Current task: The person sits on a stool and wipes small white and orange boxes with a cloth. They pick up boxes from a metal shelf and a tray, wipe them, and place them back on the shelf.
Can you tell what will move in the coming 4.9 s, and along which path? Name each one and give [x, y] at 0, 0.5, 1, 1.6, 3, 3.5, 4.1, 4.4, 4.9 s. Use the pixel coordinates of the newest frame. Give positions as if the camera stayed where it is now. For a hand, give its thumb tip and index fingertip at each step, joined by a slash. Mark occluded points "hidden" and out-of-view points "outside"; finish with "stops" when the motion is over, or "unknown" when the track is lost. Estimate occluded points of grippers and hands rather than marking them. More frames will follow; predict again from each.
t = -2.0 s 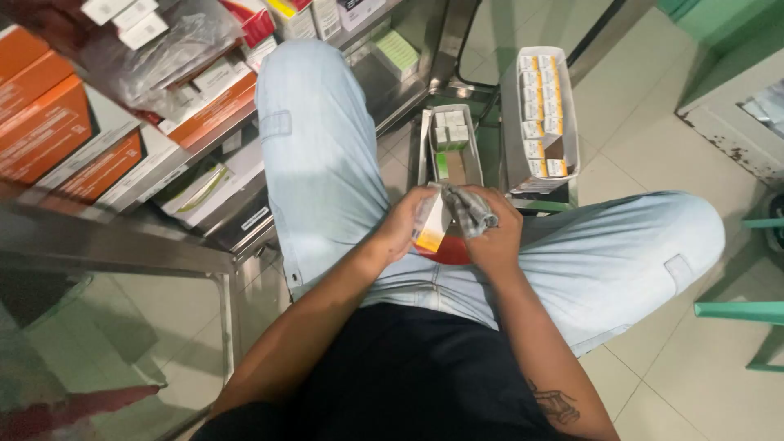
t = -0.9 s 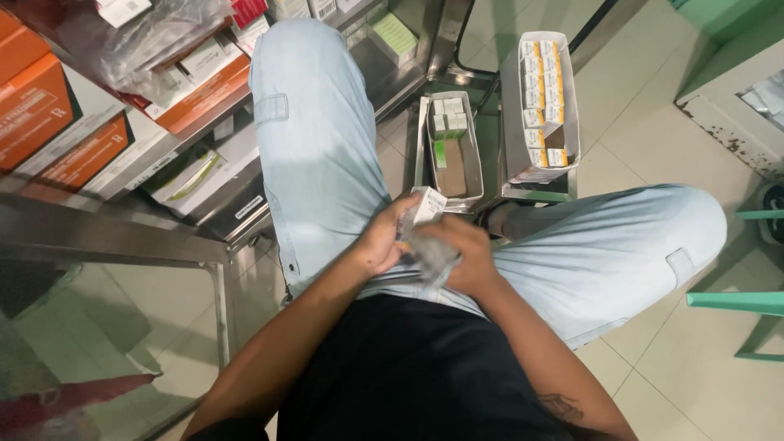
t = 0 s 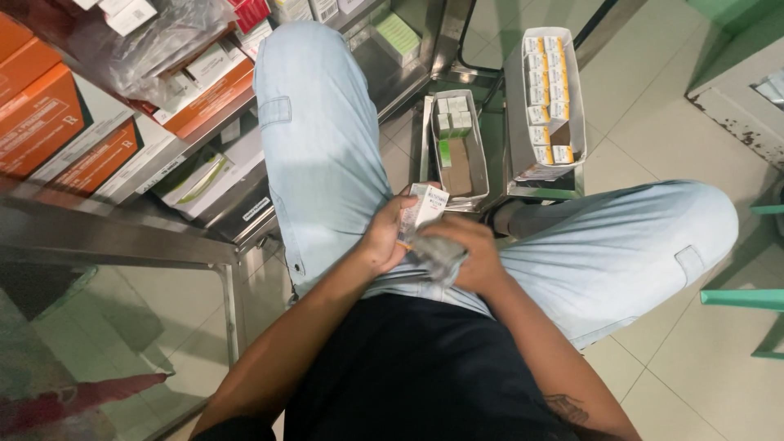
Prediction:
grey checked cloth: [437, 255] [455, 231] [469, 214] [431, 259] [481, 222] [444, 262] [517, 198] [517, 200] [470, 236]
small white and orange box: [423, 212] [422, 219] [419, 220] [425, 211] [424, 222] [448, 204] [465, 173] [466, 178] [463, 192]
left hand: [417, 200]/[434, 183] [427, 192]/[432, 191] [420, 184]/[441, 194] [412, 180]/[434, 192] [429, 191]/[445, 190] [435, 167]/[455, 191] [474, 195]/[486, 150] [476, 198]/[488, 155] [451, 212]/[462, 176]
right hand: [414, 267]/[420, 234] [436, 230]/[441, 206] [456, 208]/[459, 195] [414, 263]/[417, 235] [463, 212]/[468, 196] [428, 251]/[433, 233] [491, 187]/[508, 170] [501, 187]/[510, 173] [451, 234]/[464, 214]

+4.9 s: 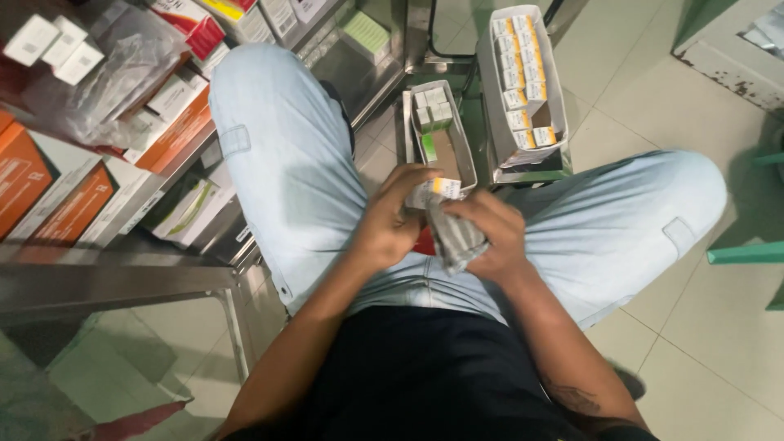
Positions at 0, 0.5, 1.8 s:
grey checked cloth: [454, 234] [468, 218] [516, 158]
small white and orange box: [441, 190] [431, 202] [277, 23]
left hand: [433, 211]/[437, 175] [433, 217]/[446, 186] [301, 23]/outside
right hand: [435, 235]/[446, 212] [451, 211]/[464, 193] [499, 164]/[499, 140]

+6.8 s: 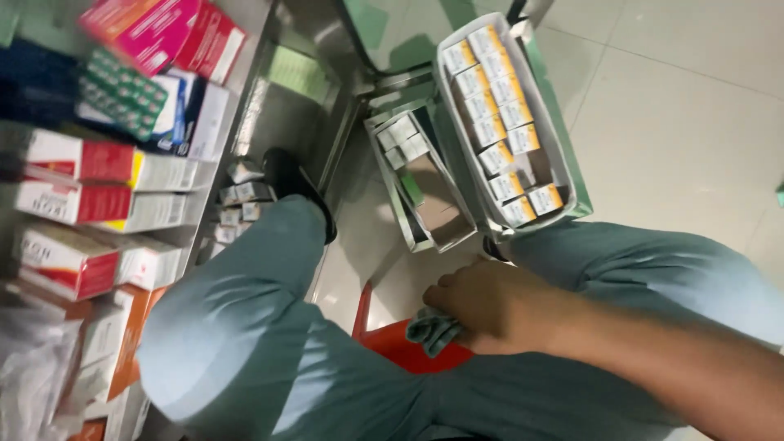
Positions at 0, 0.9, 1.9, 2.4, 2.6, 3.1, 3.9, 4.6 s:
grey checked cloth: [432, 331] [412, 333] [406, 300] [422, 277] [476, 211] [401, 406] [418, 338] [395, 395]
small white and orange box: [545, 198] [545, 198] [497, 190] [418, 162] [365, 282] [377, 354] [389, 354] [377, 352]
right hand: [460, 337]/[434, 306] [442, 320]/[440, 313] [434, 290]/[446, 290] [439, 281]/[442, 274] [486, 230]/[469, 205] [389, 404]/[386, 375] [404, 343]/[404, 322] [382, 394]/[377, 375]

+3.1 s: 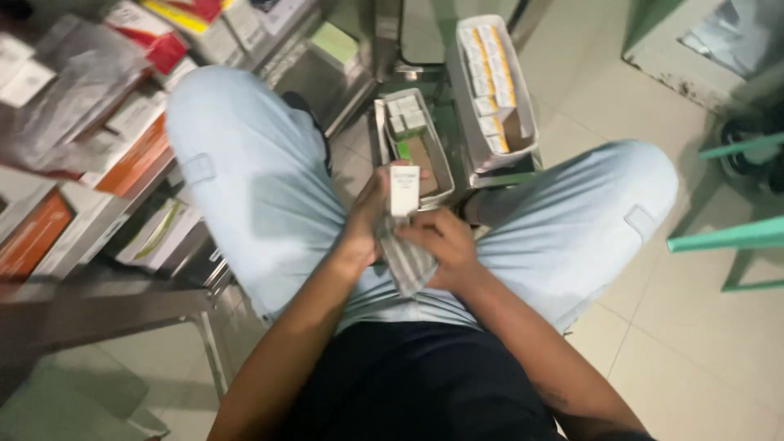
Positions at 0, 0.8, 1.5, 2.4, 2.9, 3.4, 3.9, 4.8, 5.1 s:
grey checked cloth: [407, 260] [434, 207] [402, 252] [414, 248] [412, 249] [414, 240] [414, 241] [447, 202] [415, 231]
small white and orange box: [404, 194] [404, 217] [400, 201] [410, 201] [411, 199] [404, 194] [409, 197] [401, 194] [404, 191]
left hand: [387, 175]/[404, 164] [407, 173]/[416, 175] [399, 171]/[412, 172] [407, 173]/[420, 175] [407, 175]/[417, 172] [400, 171]/[412, 168] [407, 175]/[411, 167] [395, 166]/[406, 161] [405, 168]/[418, 159]
right hand: [396, 257]/[401, 227] [419, 212]/[426, 188] [391, 249]/[391, 229] [398, 269]/[394, 225] [393, 258]/[395, 227] [396, 245]/[400, 223] [394, 247]/[398, 226] [432, 198]/[435, 188] [398, 236]/[408, 205]

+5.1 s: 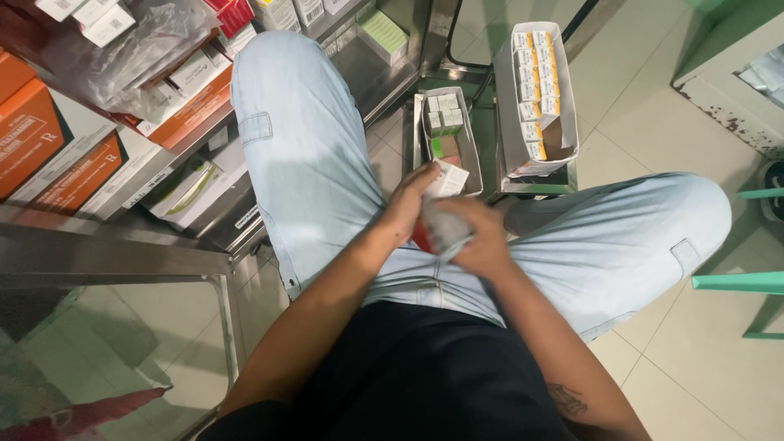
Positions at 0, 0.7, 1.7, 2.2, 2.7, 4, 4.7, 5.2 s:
grey checked cloth: [446, 229] [455, 226] [453, 228] [457, 224] [457, 221] [465, 214] [500, 181] [487, 196]
small white and orange box: [445, 185] [442, 188] [442, 191] [442, 193] [440, 198] [440, 197] [442, 194] [439, 202]
left hand: [446, 165]/[458, 160] [450, 167]/[458, 163] [447, 167]/[460, 167] [446, 165]/[462, 167] [448, 171]/[466, 175] [446, 163]/[455, 168] [450, 168]/[455, 167] [446, 168]/[454, 177]
right hand: [428, 230]/[442, 202] [433, 225]/[436, 209] [434, 232]/[440, 206] [439, 224]/[446, 201] [439, 220]/[447, 201] [444, 213]/[451, 194] [478, 185]/[481, 175] [464, 193]/[469, 184]

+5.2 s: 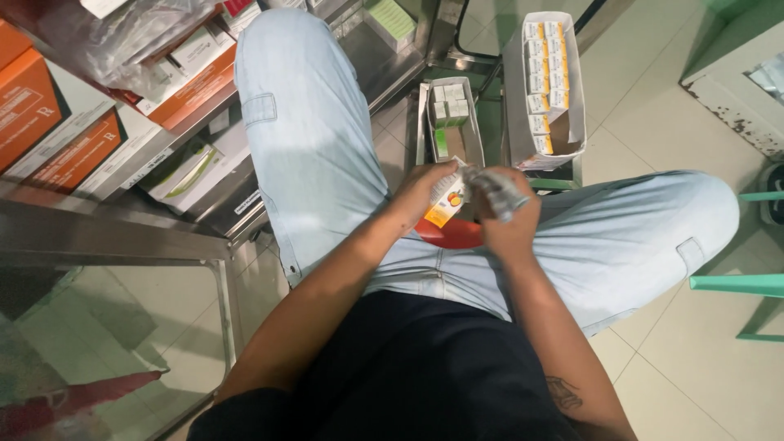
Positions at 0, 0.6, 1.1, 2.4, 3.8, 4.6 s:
grey checked cloth: [496, 192] [506, 189] [517, 194] [459, 224] [474, 209] [482, 204]
right hand: [473, 188]/[479, 179] [479, 187]/[484, 176] [491, 187]/[494, 178] [441, 223]/[450, 202] [453, 211]/[464, 189] [463, 199]/[471, 185]

